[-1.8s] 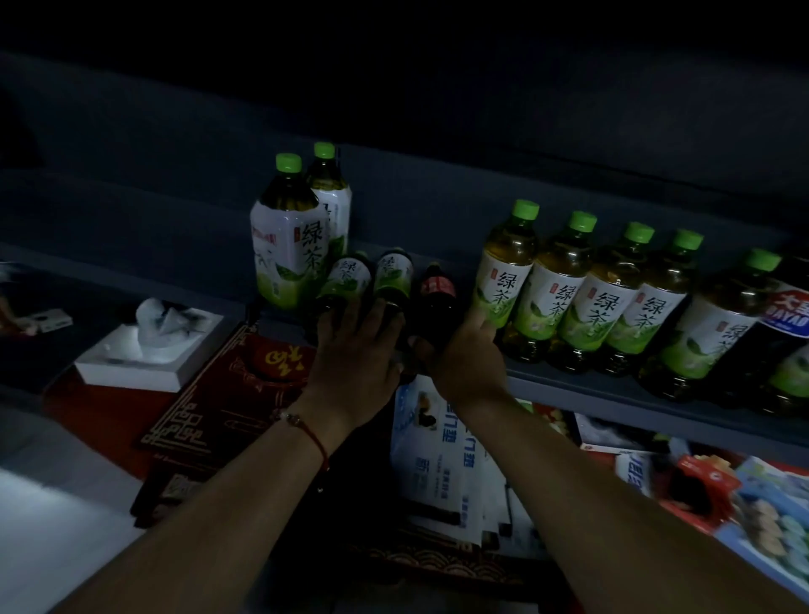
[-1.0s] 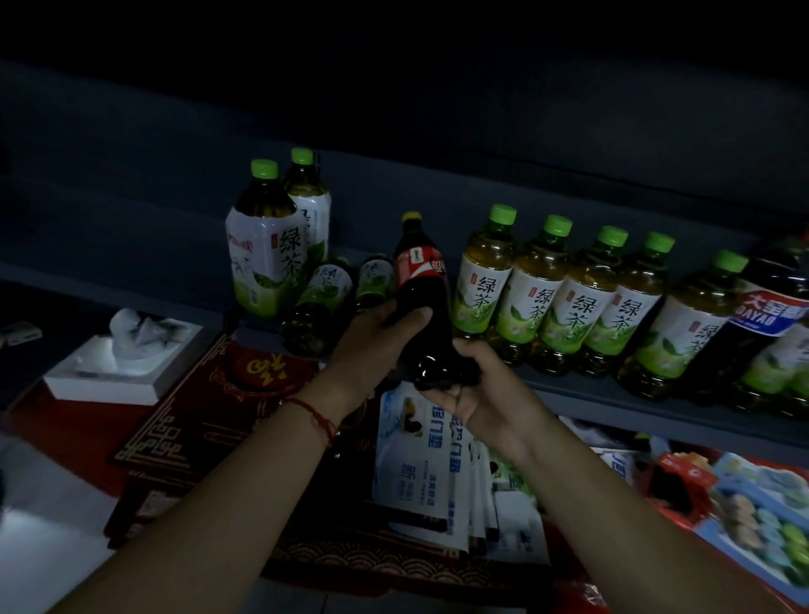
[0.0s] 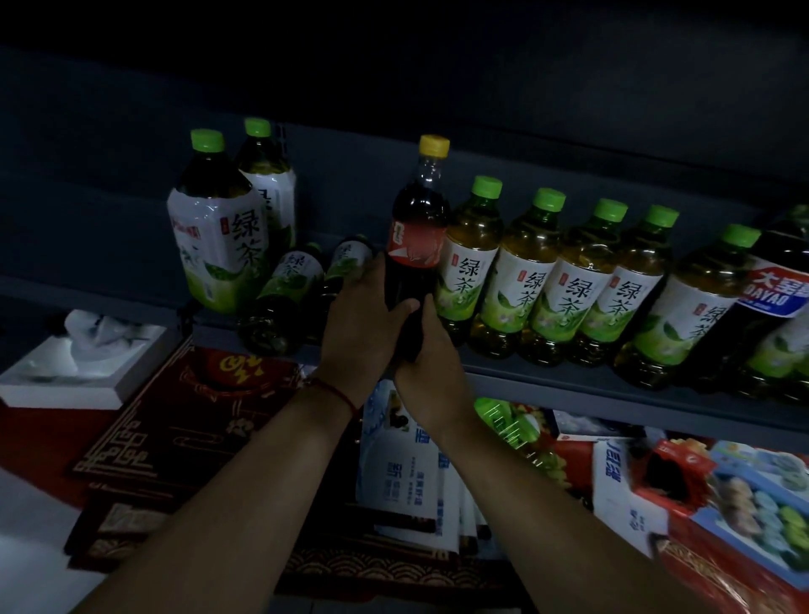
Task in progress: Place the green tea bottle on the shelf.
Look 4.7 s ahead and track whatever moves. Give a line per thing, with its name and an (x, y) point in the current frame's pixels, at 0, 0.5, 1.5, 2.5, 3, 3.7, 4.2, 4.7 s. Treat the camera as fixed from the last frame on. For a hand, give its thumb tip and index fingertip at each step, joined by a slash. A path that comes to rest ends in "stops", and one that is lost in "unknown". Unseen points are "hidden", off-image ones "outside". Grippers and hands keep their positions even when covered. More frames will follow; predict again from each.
small green tea bottle: (344, 272) (344, 272) (338, 301) (324, 286) (358, 255) stops
left hand: (415, 297)/(386, 254) (332, 329)/(323, 287) (314, 349)/(306, 294) (333, 309)/(325, 291) (362, 304)/(346, 253) (358, 294)/(336, 241) (249, 372)/(245, 320) (217, 398)/(224, 355)
right hand: (389, 345)/(418, 288) (364, 365)/(371, 297) (328, 306)/(345, 328) (333, 340)/(326, 345) (347, 331)/(351, 297) (329, 348)/(343, 299) (278, 374)/(281, 301) (260, 290)/(319, 297)

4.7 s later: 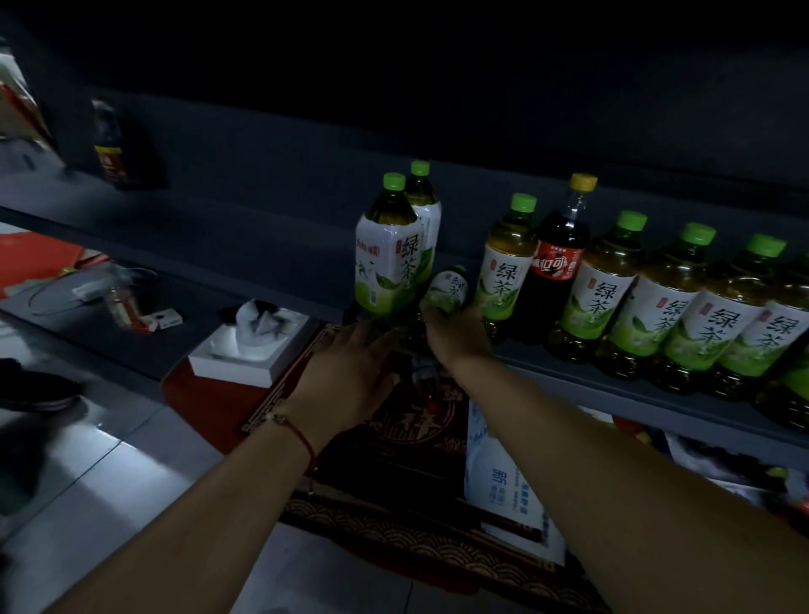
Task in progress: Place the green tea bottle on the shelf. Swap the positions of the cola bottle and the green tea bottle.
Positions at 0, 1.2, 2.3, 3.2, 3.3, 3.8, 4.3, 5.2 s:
small green tea bottle: (442, 301) (439, 291) (453, 261) stops
left hand: (394, 380)/(390, 348) (449, 330)/(445, 317) (442, 305)/(443, 295) (599, 443)/(573, 334) (637, 366)/(590, 266) unknown
right hand: (424, 299)/(461, 309) (427, 363)/(446, 349) (427, 348)/(427, 314) outside/(774, 330) outside/(794, 250) unknown

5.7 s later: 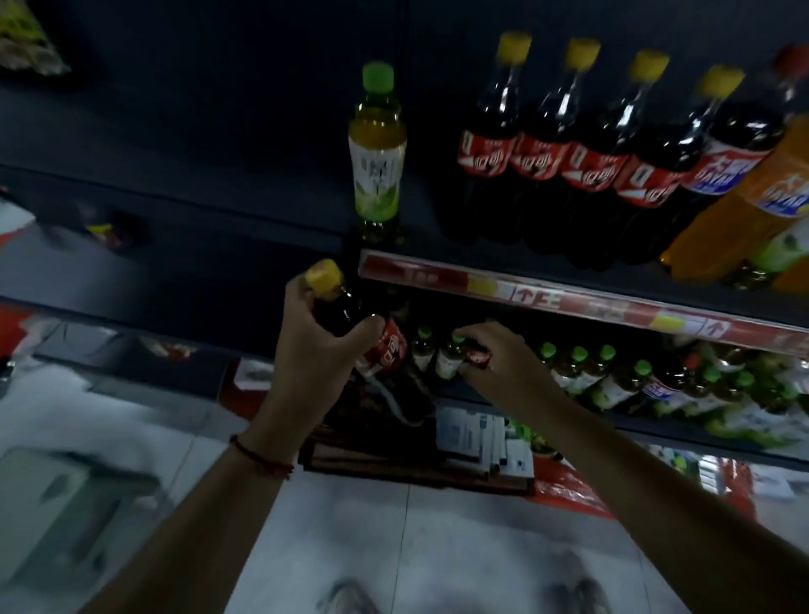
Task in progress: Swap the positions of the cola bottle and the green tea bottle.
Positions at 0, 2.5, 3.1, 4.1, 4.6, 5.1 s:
small green tea bottle: (450, 357) (487, 417) (493, 356) (429, 173) (425, 184) (425, 184)
cola bottle with yellow cap: (377, 342) (451, 355) hidden (451, 351) stops
left hand: (383, 316)/(345, 278) (462, 374)/(449, 354) (519, 372)/(501, 311) (440, 196)/(403, 117) (425, 375)/(417, 339) (438, 372)/(428, 337)
right hand: (458, 363)/(457, 329) (498, 399)/(493, 382) (514, 332)/(523, 276) (437, 189)/(463, 115) (447, 382)/(441, 344) (445, 407)/(447, 373)

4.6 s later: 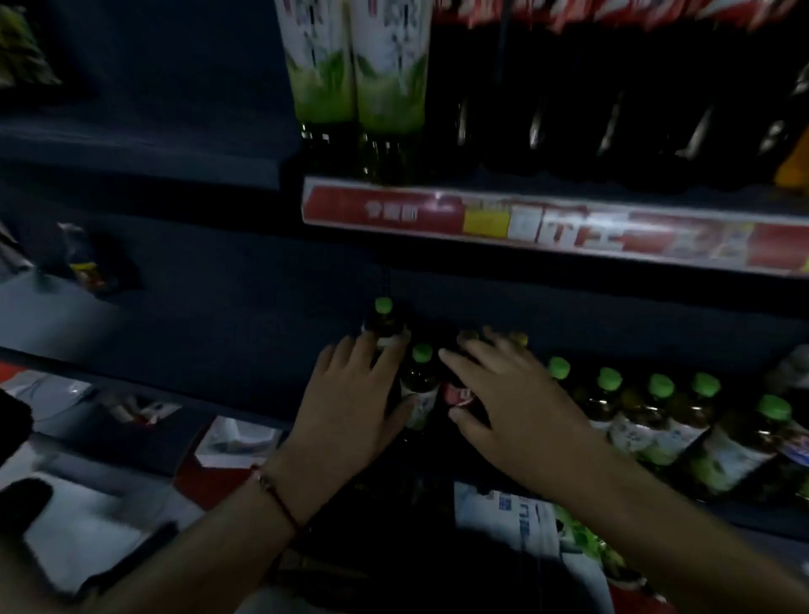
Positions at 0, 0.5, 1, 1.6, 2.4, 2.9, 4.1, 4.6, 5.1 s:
small green tea bottle: (418, 392) (422, 409) (433, 452) (513, 252) (653, 66) outside (469, 62) stops
cola bottle with yellow cap: (465, 76) (465, 76) (465, 76) (465, 76) outside hidden (330, 284) (409, 389) (421, 390)
left hand: (413, 394)/(402, 338) (445, 412)/(428, 359) (452, 459)/(428, 396) outside outside unknown
right hand: (446, 395)/(434, 331) (454, 461)/(454, 405) (421, 519)/(433, 449) (469, 337)/(492, 278) (615, 111)/(634, 74) (557, 67)/outside (374, 322)/(392, 258) (403, 458)/(430, 407) (404, 442)/(420, 402)

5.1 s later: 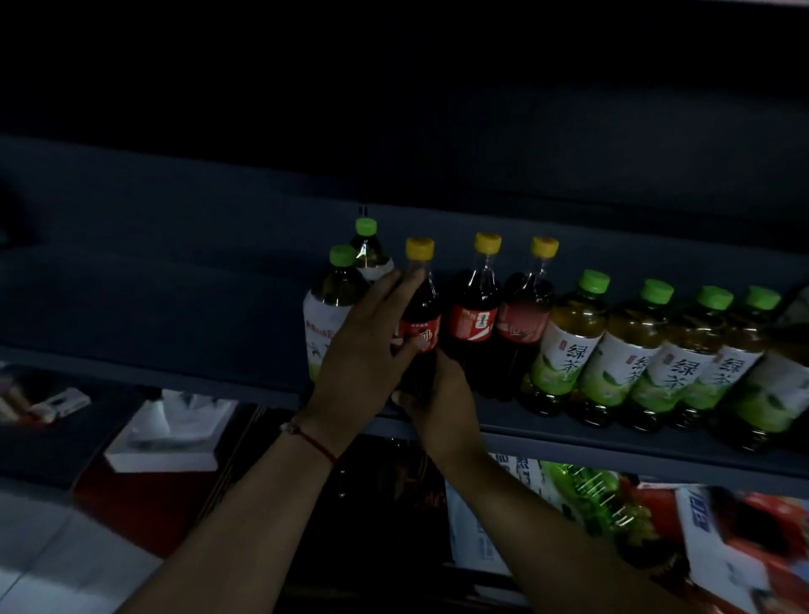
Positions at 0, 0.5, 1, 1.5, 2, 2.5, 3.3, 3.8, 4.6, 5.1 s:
small green tea bottle: (568, 346) (568, 346) (568, 346) (580, 355) (638, 385) outside hidden outside outside outside
left hand: (421, 339)/(413, 270) (418, 329)/(414, 274) (527, 338)/(535, 260) (534, 320)/(554, 227) (705, 427)/(657, 300) outside outside unknown
right hand: (396, 395)/(415, 344) (422, 402)/(438, 346) (571, 338)/(587, 266) (592, 310)/(616, 290) (688, 311)/(689, 294) outside unknown

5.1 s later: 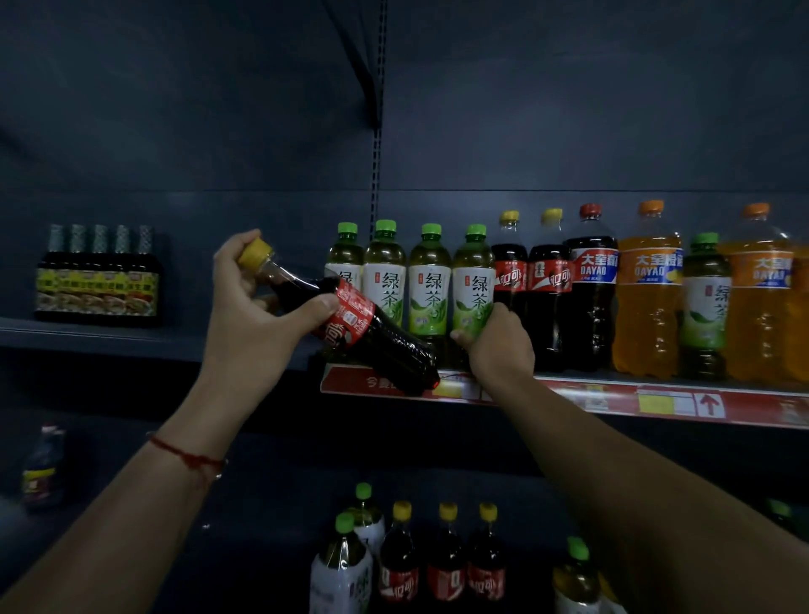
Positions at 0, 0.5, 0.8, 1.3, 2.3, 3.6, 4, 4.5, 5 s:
cola bottle with yellow cap: (346, 317) (393, 362) (500, 443) (547, 568) (539, 600) stops
small green tea bottle: (578, 585) (578, 585) (578, 585) (578, 585) outside (620, 236) (632, 267) (636, 294) (588, 290)
cola bottle with yellow cap: (508, 279) (508, 279) (508, 279) (508, 279) (508, 279) (508, 279) (506, 282) (515, 261) (485, 156)
left hand: (331, 299)/(266, 230) (391, 351)/(334, 265) (520, 435)/(481, 337) (584, 574)/(565, 469) (544, 585)/(543, 500) (565, 125)/(529, 82) (529, 273)/(517, 209) (541, 252)/(539, 180) (494, 160)/(455, 27)
right hand: (453, 331)/(482, 321) (449, 394)/(458, 347) (493, 521)/(509, 445) outside/(544, 572) (565, 577)/(561, 532) (551, 284)/(568, 257) (573, 304)/(585, 285) (579, 328)/(591, 307) (541, 323)/(552, 297)

